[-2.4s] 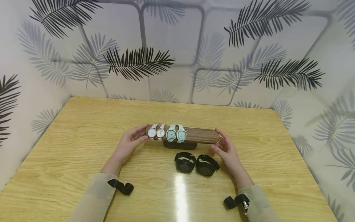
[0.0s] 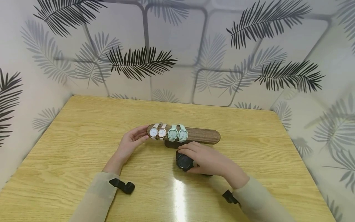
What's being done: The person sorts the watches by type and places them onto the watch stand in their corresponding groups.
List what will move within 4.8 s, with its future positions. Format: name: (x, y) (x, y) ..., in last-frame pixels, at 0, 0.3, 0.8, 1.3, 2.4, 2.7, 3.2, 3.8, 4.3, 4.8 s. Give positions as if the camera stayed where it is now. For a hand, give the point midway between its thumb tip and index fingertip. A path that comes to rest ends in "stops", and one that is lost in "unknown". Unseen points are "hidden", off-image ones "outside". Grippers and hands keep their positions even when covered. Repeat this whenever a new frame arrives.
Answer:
black sports watch: (184, 162) (193, 154) (223, 138) (227, 136) (201, 134) (197, 133) stops
right hand: (183, 158) (192, 152) (219, 137) (222, 135) (199, 133) (195, 133) (195, 134) (202, 160) (203, 164) (203, 159)

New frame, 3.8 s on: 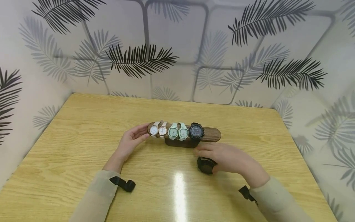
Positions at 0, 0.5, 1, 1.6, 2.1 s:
black sports watch: (206, 166) (207, 168) (205, 161) (227, 144) hidden
right hand: (202, 159) (204, 163) (204, 158) (223, 141) unknown

